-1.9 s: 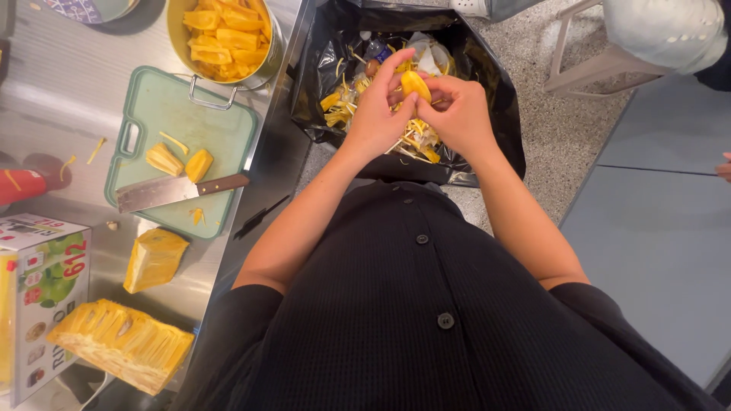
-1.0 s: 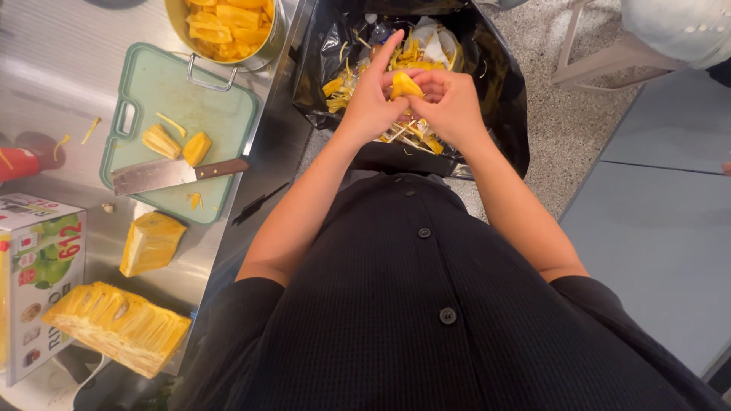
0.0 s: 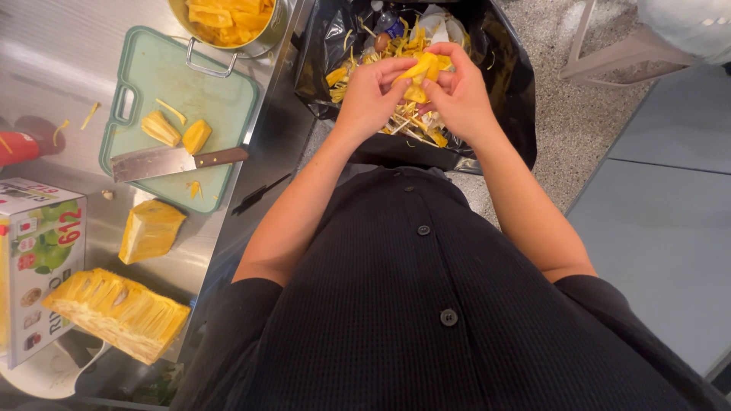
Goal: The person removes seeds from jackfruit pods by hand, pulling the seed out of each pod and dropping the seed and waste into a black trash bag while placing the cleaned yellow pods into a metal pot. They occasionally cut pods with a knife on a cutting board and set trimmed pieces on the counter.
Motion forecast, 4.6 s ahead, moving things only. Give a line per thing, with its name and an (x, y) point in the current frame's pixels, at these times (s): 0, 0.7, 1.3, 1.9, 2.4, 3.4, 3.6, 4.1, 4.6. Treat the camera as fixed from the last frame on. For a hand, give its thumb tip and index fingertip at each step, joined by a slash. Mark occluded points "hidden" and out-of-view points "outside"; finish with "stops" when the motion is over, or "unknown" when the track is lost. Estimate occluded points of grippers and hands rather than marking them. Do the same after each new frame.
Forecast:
yellow jackfruit pod: (424, 70) (419, 69) (413, 87) (395, 72) (398, 79) (403, 71) (408, 67) (401, 82) (349, 87)
left hand: (410, 79)/(418, 58) (410, 83)/(408, 81) (404, 78)/(402, 76) (386, 62)/(392, 64) (389, 73)/(391, 68) (396, 81)/(394, 73) (401, 78)/(401, 72) (384, 80)/(389, 75) (343, 86)/(345, 86)
right hand: (424, 81)/(429, 53) (415, 81)/(435, 70) (430, 83)/(439, 102) (469, 74)/(474, 97) (453, 72)/(468, 84) (405, 90)/(409, 73) (407, 88)/(409, 69) (413, 91)/(401, 83) (428, 89)/(415, 89)

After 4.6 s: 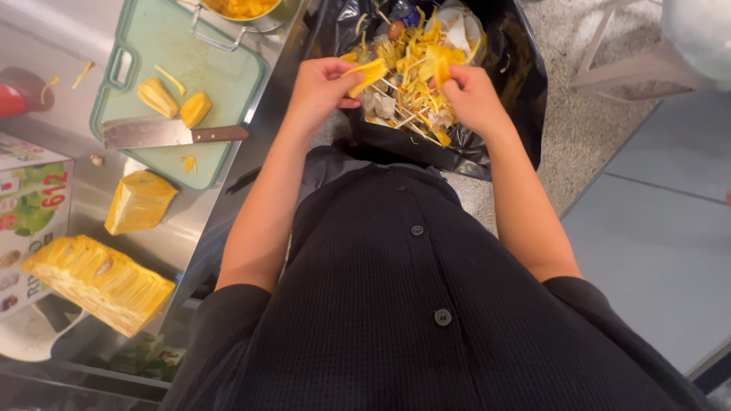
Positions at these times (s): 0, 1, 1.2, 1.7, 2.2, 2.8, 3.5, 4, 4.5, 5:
yellow jackfruit pod: (195, 110) (195, 110) (195, 110) (197, 147) (190, 110) (383, 111) (441, 108) (434, 106) stops
left hand: (360, 75)/(362, 74) (165, 57)/(154, 42) (113, 108)/(104, 91) (148, 173)/(141, 161) (167, 116)/(176, 110) (373, 115)/(381, 88) (436, 109)/(442, 92) (430, 104)/(437, 88) (438, 120)/(442, 91) (425, 118)/(438, 82)
right hand: (445, 86)/(432, 85) (280, 30)/(285, 21) (253, 90)/(252, 86) (206, 152)/(186, 144) (185, 120)/(176, 117) (386, 127)/(386, 87) (444, 118)/(443, 90) (438, 117)/(444, 80) (439, 106)/(446, 88) (436, 113)/(431, 101)

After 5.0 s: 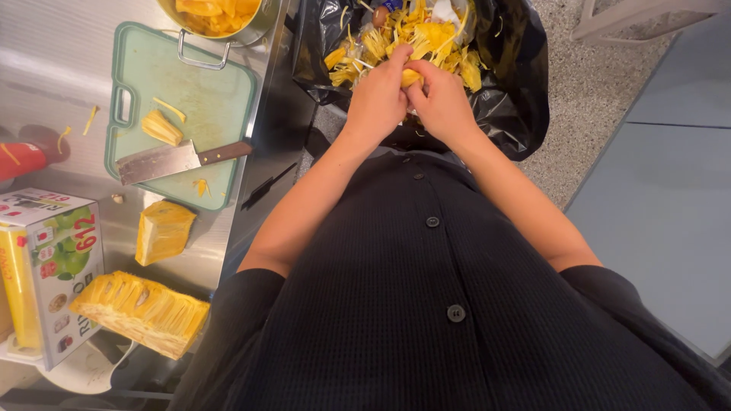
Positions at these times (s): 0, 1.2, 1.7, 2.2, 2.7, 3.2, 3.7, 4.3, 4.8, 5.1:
yellow jackfruit pod: (410, 78) (400, 92) (443, 35) (422, 37) (400, 51) (392, 56) (392, 59) (394, 64) (392, 65) (396, 61)
left hand: (403, 91)/(408, 50) (409, 69)/(418, 79) (432, 14)/(446, 17) (416, 28)/(427, 25) (393, 43)/(404, 31) (391, 52)/(397, 39) (391, 55)/(397, 41) (394, 61)/(398, 46) (392, 64)/(392, 45) (396, 70)/(395, 42)
right hand: (411, 83)/(405, 72) (406, 94)/(405, 93) (461, 44)/(452, 46) (457, 55)/(448, 57) (446, 61)/(447, 52) (450, 61)/(448, 26) (443, 75)/(445, 40) (437, 60)/(439, 23) (435, 48)/(443, 34) (407, 87)/(402, 77)

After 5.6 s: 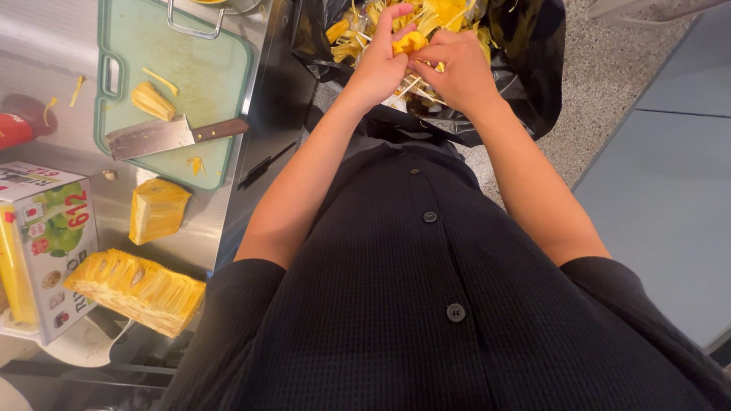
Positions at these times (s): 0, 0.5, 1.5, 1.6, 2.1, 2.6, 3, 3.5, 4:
yellow jackfruit pod: (410, 45) (412, 50) (399, 54) (398, 53) (400, 56) (398, 58) (392, 65) (398, 65) (396, 74)
left hand: (404, 59)/(411, 7) (399, 64)/(418, 11) (396, 61)/(394, 9) (393, 61)/(391, 6) (393, 54)/(383, 10) (392, 56)/(385, 11) (389, 65)/(388, 18) (393, 56)/(389, 22) (391, 72)/(401, 33)
right hand: (412, 67)/(416, 61) (418, 70)/(421, 71) (407, 66)/(410, 89) (409, 68)/(410, 90) (405, 70)/(415, 63) (418, 74)/(422, 75) (462, 40)/(467, 40) (440, 51)/(453, 6) (426, 68)/(425, 74)

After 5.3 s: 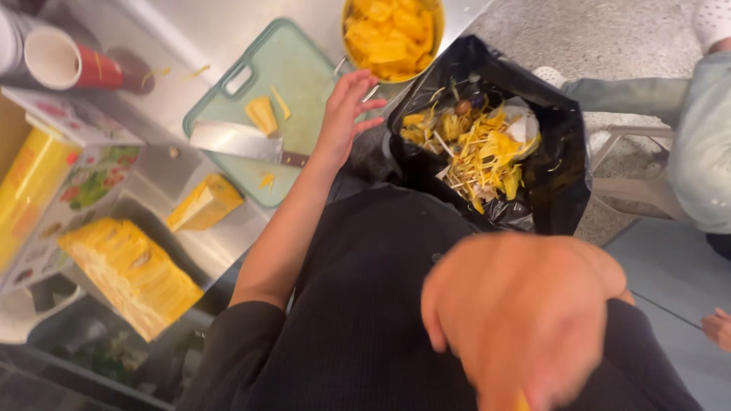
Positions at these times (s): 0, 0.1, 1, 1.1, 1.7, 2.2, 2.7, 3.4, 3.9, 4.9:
pale fibrous jackfruit pod: (262, 114) (262, 114) (262, 114) (262, 114) (211, 141) (258, 138) (405, 195) (522, 241) (562, 249) (538, 231)
left hand: (361, 82)/(368, 73) (358, 88)/(364, 79) (138, 176)/(160, 165) (144, 176)/(164, 166) (168, 171)/(177, 162) (244, 141)/(270, 130) (405, 184)/(427, 168) (514, 239)/(539, 220) (514, 246)/(542, 227) (515, 248)/(549, 230)
right hand: (545, 386)/(516, 384) outside (235, 173)/(223, 157) (225, 167)/(191, 150) (219, 149)/(212, 133) (249, 159)/(246, 131) (405, 212)/(413, 183) (524, 257)/(544, 238) (566, 263)/(587, 246) (532, 243)/(552, 211)

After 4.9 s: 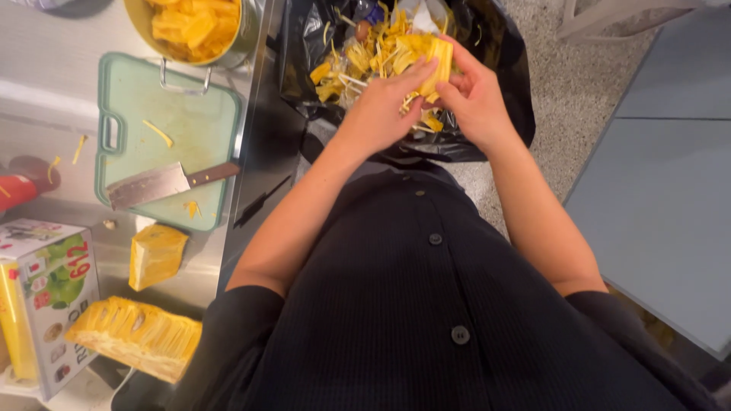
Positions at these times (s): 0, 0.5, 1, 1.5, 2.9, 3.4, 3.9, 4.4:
pale fibrous jackfruit pod: (436, 67) (429, 69) (435, 66) (443, 94) (418, 82) (386, 87) (418, 85) (440, 85)
left hand: (419, 101)/(436, 57) (419, 102)/(430, 62) (419, 85)/(430, 60) (431, 83)/(438, 70) (430, 105)/(431, 51) (380, 73)/(399, 65) (405, 95)/(411, 56) (423, 89)/(435, 63)
right hand: (438, 85)/(440, 36) (433, 88)/(433, 37) (434, 82)/(436, 36) (437, 100)/(434, 70) (439, 102)/(426, 89) (454, 75)/(452, 35) (415, 101)/(412, 66) (431, 101)/(438, 73)

